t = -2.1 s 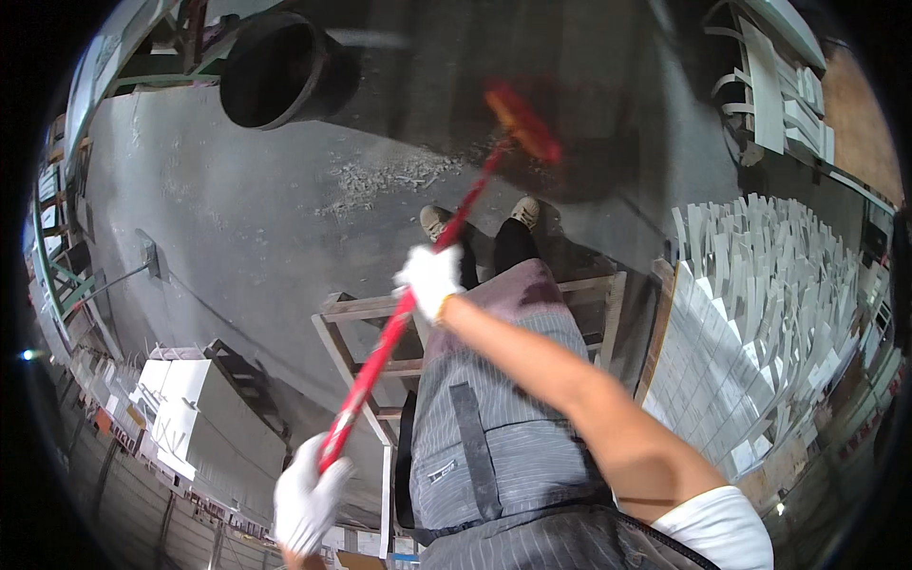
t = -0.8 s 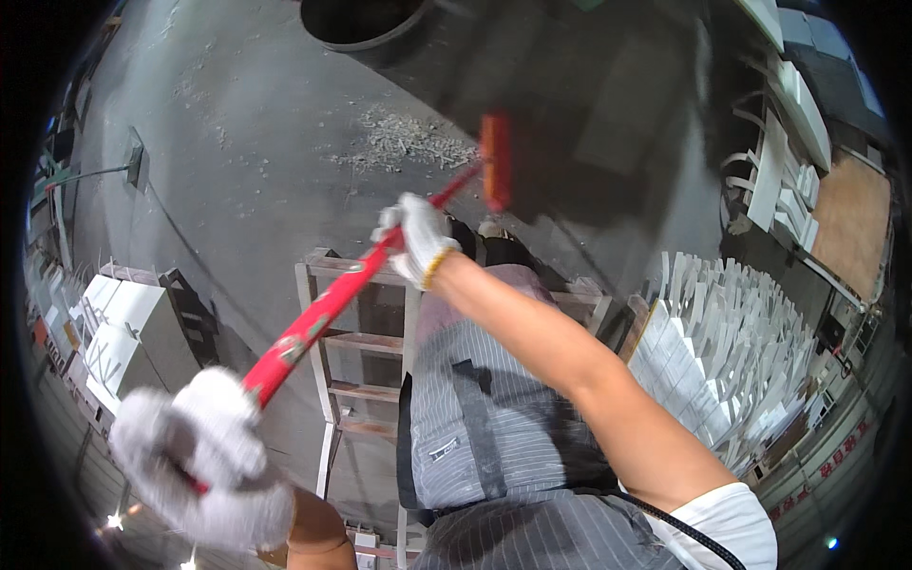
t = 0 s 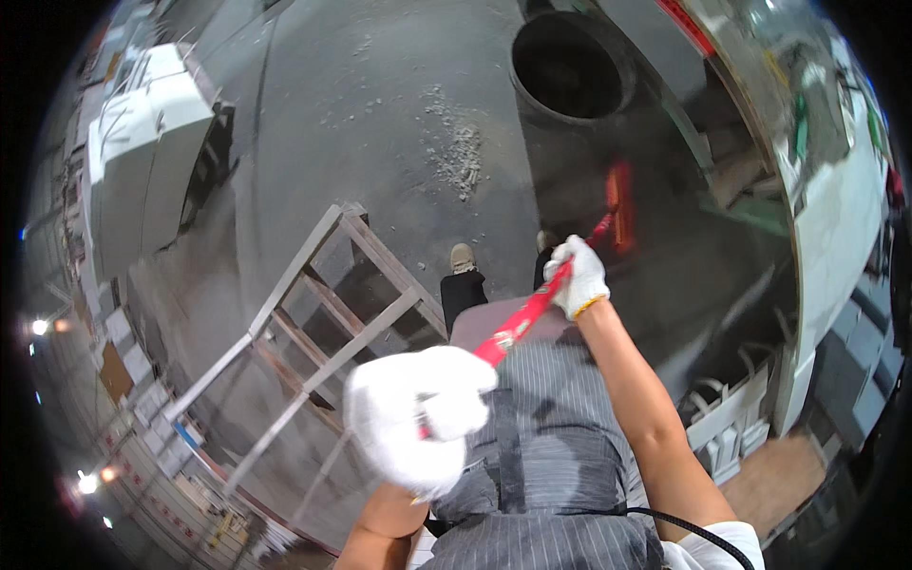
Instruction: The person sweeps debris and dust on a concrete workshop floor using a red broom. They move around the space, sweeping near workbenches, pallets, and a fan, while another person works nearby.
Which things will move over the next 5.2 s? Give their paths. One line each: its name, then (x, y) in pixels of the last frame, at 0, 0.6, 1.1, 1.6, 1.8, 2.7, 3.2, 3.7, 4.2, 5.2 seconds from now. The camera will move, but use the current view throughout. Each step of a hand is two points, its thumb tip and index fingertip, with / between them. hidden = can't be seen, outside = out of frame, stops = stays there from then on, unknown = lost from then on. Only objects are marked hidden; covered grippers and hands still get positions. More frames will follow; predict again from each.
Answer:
red broom: (593, 238) (473, 318) (536, 389) (587, 408) (540, 344) (564, 285) (580, 352) (546, 349) (438, 173) (436, 93)
left hand: (402, 390)/(415, 378) outside (602, 536)/(583, 532) (690, 516)/(684, 518) (647, 456)/(642, 459) (673, 437)/(656, 434) (665, 447)/(652, 446) (654, 442)/(643, 443) (645, 391)/(633, 391) (592, 364)/(577, 360)
right hand: (568, 238)/(569, 249) (463, 280)/(469, 292) (543, 406)/(547, 389) (633, 466)/(635, 453) (573, 374)/(575, 369) (646, 287)/(638, 262) (669, 335)/(655, 315) (585, 309)/(567, 318) (514, 116)/(481, 111) outside/(454, 19)

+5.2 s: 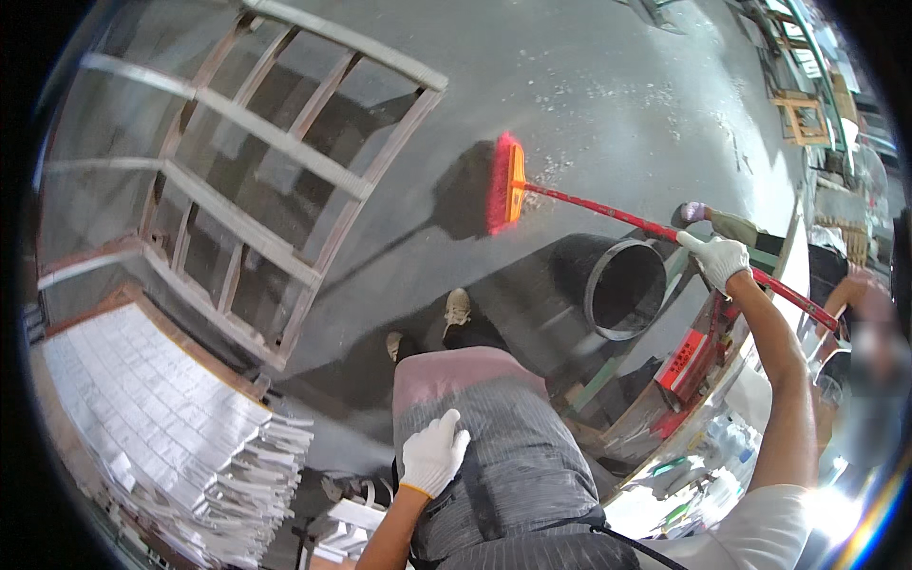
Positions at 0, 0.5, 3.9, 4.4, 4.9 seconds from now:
red broom: (620, 215) (558, 209) (407, 264) (393, 175) (415, 238)
left hand: (465, 436)/(454, 420) (450, 396)/(438, 377) unknown
right hand: (706, 253)/(686, 236) (658, 301)/(646, 272) (487, 344)/(492, 337) (426, 236)/(435, 238) (471, 336)/(480, 337)

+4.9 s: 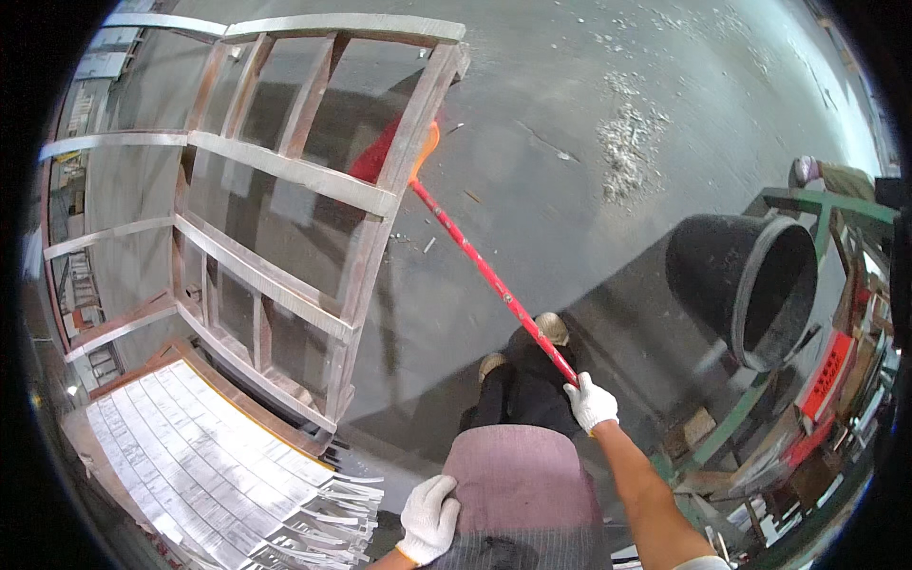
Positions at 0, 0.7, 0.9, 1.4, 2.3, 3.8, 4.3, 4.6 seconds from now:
red broom: (473, 256) (531, 375) (529, 388) (598, 514) (465, 539) (426, 444) (601, 350) (616, 264)
right hand: (567, 388)/(581, 386) (576, 520)/(588, 519) (563, 540)/(574, 539) outside/(565, 563) (416, 561)/(414, 558) (378, 466)/(389, 458) (545, 357)/(557, 350) (545, 310)/(576, 285)

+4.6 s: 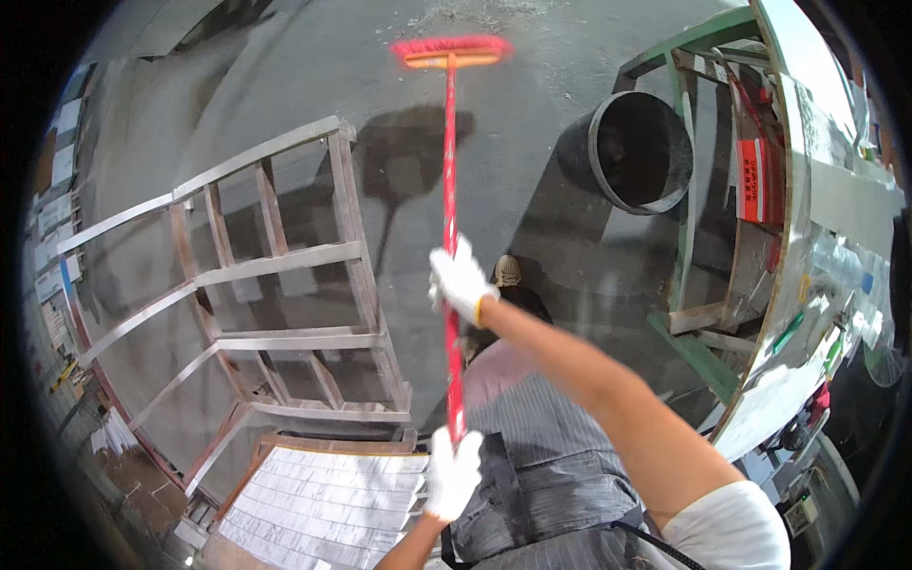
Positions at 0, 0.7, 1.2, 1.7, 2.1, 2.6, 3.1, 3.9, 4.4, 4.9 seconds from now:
red broom: (450, 221) (406, 248) (424, 203) (630, 200) (487, 108) (606, 173) (653, 173) (669, 149) (558, 48) (586, 100)
black bucket: (630, 151) (636, 155) (600, 254) stops
left hand: (477, 438)/(467, 435) (352, 452)/(344, 450) (300, 423)/(288, 415) (542, 286)/(536, 264) (328, 306)/(332, 272) (438, 200)/(448, 178) (585, 182)/(583, 174) (625, 185)/(614, 176) (425, 169)/(402, 134) (382, 59)/(365, 30)
right hand: (434, 255)/(458, 236) (601, 189)/(612, 179) (575, 318)/(573, 320) (596, 213)/(599, 227) (417, 136)/(425, 150) (574, 176)/(571, 185) (636, 175)/(633, 179) (648, 157)/(648, 162) (501, 66)/(509, 80) (515, 151)/(521, 156)

